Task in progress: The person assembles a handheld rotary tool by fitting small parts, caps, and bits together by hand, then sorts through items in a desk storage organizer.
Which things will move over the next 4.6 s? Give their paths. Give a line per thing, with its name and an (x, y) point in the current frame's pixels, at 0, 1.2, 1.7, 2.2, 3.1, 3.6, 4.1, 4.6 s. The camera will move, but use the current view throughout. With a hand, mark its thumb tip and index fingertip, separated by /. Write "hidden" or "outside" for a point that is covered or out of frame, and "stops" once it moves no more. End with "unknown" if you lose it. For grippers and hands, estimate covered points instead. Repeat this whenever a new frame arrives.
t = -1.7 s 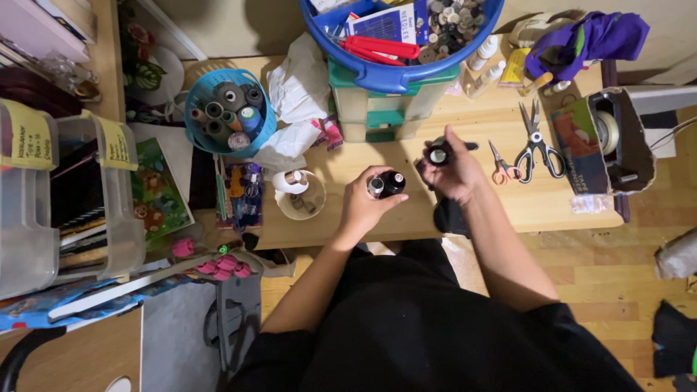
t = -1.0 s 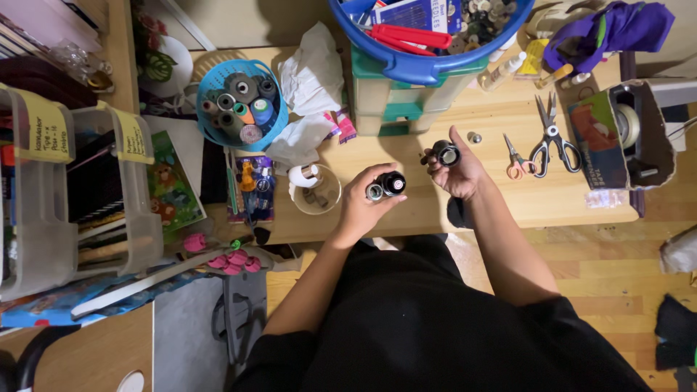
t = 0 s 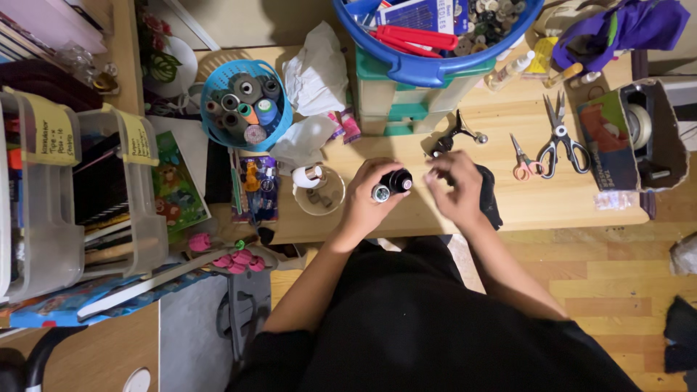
silver pen-shaped rotary tool: (380, 194) (390, 191) (410, 195) (416, 179) (410, 185) (407, 182) (393, 182) (400, 188)
short black cylindrical housing: (399, 181) (420, 179) (445, 172) (449, 165) (456, 171) (449, 171) (437, 166) (444, 168)
blue and white battery: (406, 184) (426, 182) (468, 161) (470, 159) (421, 190) (409, 181) hidden hidden
left hand: (404, 191)/(399, 165) (409, 186)/(413, 160) (407, 171)/(432, 157) (418, 171)/(431, 141) (427, 175)/(434, 146) (431, 178)/(428, 147) (396, 160)/(402, 151) (389, 154)/(409, 154)
right hand: (428, 170)/(436, 163) (437, 190)/(447, 184) (486, 147)/(471, 141) (477, 160)/(482, 143) (419, 194)/(424, 183) (439, 174)/(458, 135) (422, 179)/(432, 152) (467, 144)/(471, 140)

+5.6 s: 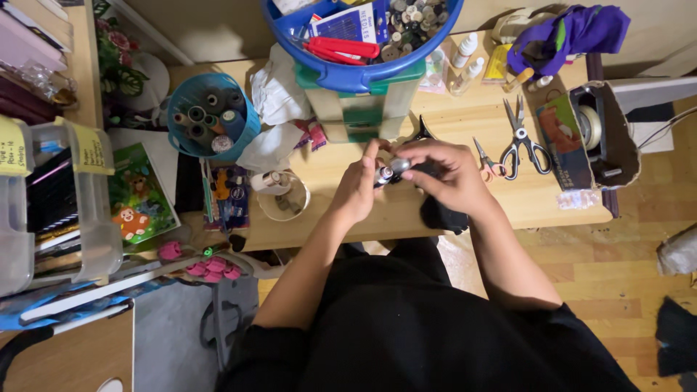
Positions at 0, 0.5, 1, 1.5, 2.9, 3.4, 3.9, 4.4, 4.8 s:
silver pen-shaped rotary tool: (383, 175) (367, 183) (362, 186) (344, 202) (341, 159) (318, 162) (316, 163) (326, 153) (334, 149)
small silver end cap: (400, 166) (371, 179) (363, 184) (358, 177) hidden (358, 174) (355, 180) (353, 186) (358, 185)
left hand: (366, 156)/(390, 149) (360, 158)/(372, 149) (352, 148)/(378, 174) (346, 139)/(372, 184) (321, 143)/(343, 144) (304, 136)/(310, 162) (309, 141)/(312, 162) (300, 144)/(326, 121) (328, 152)/(327, 118)
right hand: (408, 175)/(401, 155) (378, 186)/(366, 169) (369, 193)/(356, 178) (363, 186)/(353, 168) (369, 179)/(366, 165) (371, 169)/(366, 188) (350, 183)/(358, 169) (358, 165)/(360, 198) (361, 168)/(370, 195)

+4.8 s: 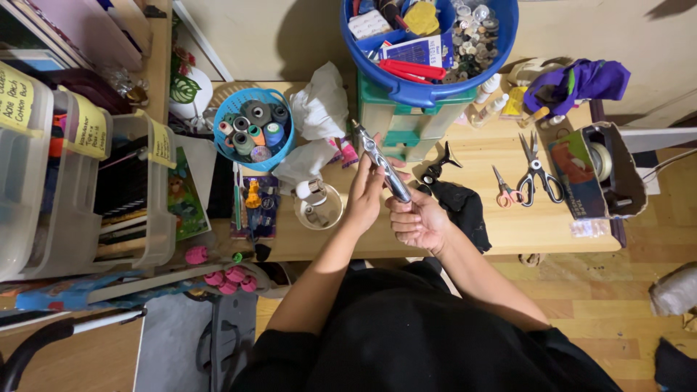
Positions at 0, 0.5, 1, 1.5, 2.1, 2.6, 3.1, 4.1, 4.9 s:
silver pen-shaped rotary tool: (382, 163) (396, 166) (411, 176) (411, 173) (383, 172) (380, 171) (359, 164) (391, 156) (436, 158)
small silver end cap: (404, 197) (407, 206) (419, 209) (444, 190) (415, 188) (416, 194) (393, 177) (432, 162) (475, 162)
left hand: (381, 164)/(380, 135) (400, 172)/(399, 142) (414, 169)/(422, 152) (412, 175)/(412, 161) (400, 175)/(392, 157) (380, 171)/(381, 155) (369, 170)/(354, 151) (393, 157)/(381, 150) (450, 160)/(432, 151)
right hand: (403, 183)/(412, 208) (419, 180)/(412, 186) (434, 184)/(426, 190) (452, 173)/(440, 203) (424, 188)/(414, 196) (400, 197)/(414, 188) (398, 167)/(393, 186) (425, 170)/(428, 157) (480, 150)/(461, 153)

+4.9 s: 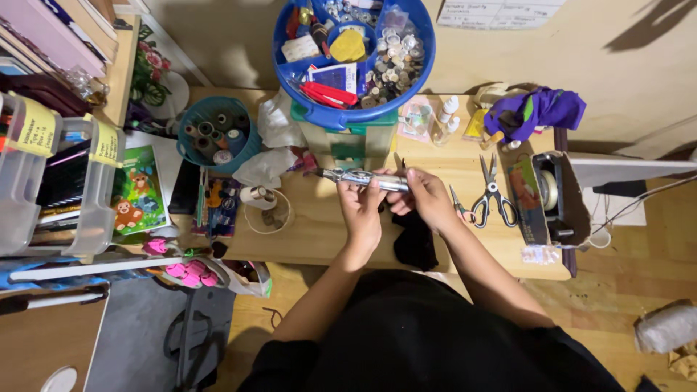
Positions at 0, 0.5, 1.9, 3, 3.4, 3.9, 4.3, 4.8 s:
silver pen-shaped rotary tool: (364, 179) (371, 177) (378, 179) (381, 182) (371, 175) stops
blue and white battery: hidden hidden (435, 174) (385, 183) (391, 178) hidden hidden hidden
small silver end cap: (403, 185) (409, 188) hidden hidden (423, 179) (408, 182) (406, 189) (408, 192)
left hand: (373, 182)/(360, 172) (373, 176)/(365, 167) (365, 172)/(376, 172) (368, 175)/(377, 174) (366, 172)/(378, 172) (370, 173)/(368, 168) stops
right hand: (407, 174)/(391, 175) (403, 203)/(409, 183) (442, 169)/(430, 159) (434, 171)/(434, 168) (415, 188)/(418, 166) (407, 190)/(411, 171) (406, 197)/(409, 184) (408, 199)/(412, 186)

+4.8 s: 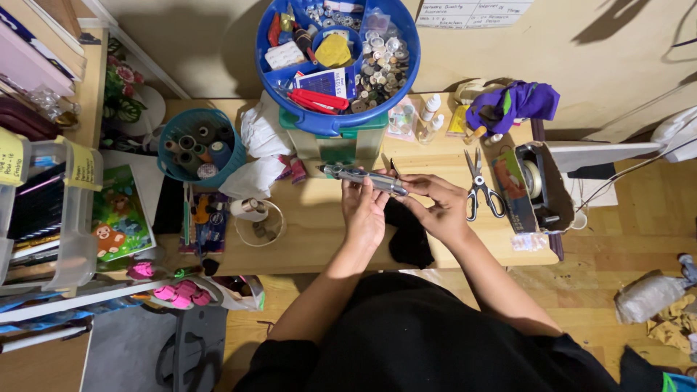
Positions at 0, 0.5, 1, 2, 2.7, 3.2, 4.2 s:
silver pen-shaped rotary tool: (364, 179) (362, 182) (356, 186) (353, 180) (311, 175) (287, 177) (319, 189)
small silver end cap: (401, 191) (399, 191) (400, 188) (396, 193) (348, 190) (322, 198) (344, 220)
left hand: (367, 180)/(361, 169) (365, 183)/(357, 172) (368, 188)/(355, 174) (366, 187)/(356, 171) (315, 180)/(309, 166) (289, 183)/(285, 166) (317, 183)/(318, 168)
right hand: (401, 197)/(404, 184) (401, 198)/(402, 183) (397, 194)/(397, 183) (398, 171)/(386, 191) (359, 171)/(353, 202) (333, 178)/(325, 208) (365, 205)/(364, 200)

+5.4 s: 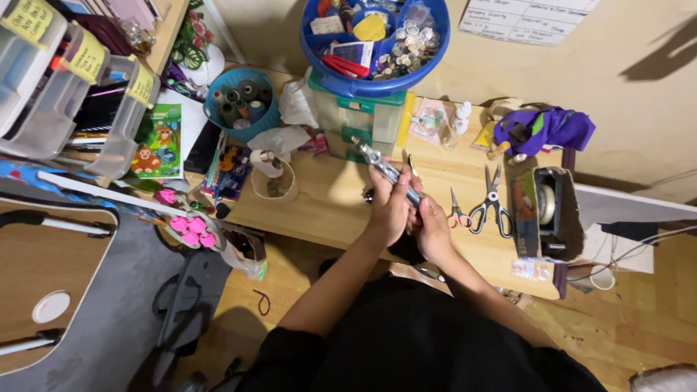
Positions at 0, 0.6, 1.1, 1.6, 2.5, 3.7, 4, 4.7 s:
silver pen-shaped rotary tool: (387, 171) (397, 173) (387, 171) (384, 166) (313, 157) (343, 185) stops
short black cylindrical housing: (369, 196) (369, 196) (369, 196) (369, 196) (369, 196) (369, 196) (369, 196) (390, 194)
black gadget with clip: (411, 164) (411, 164) (411, 164) (411, 164) (411, 164) (405, 183) (410, 186) (467, 209)
small silver end cap: (417, 201) (420, 208) (410, 205) (402, 198) (330, 183) hidden hidden (352, 210)
left hand: (405, 179)/(389, 158) (413, 186)/(404, 157) (400, 181)/(393, 155) (382, 163)/(390, 154) (311, 154)/(317, 149) (345, 201)/(345, 195) (353, 195)/(343, 178) (401, 201)/(393, 188)
right hand: (427, 196)/(413, 209) (423, 209)/(408, 206) (413, 207)/(397, 200) (402, 202)/(393, 200) (337, 192)/(336, 200) (392, 183)/(419, 191) (396, 189)/(409, 198) (461, 199)/(463, 203)

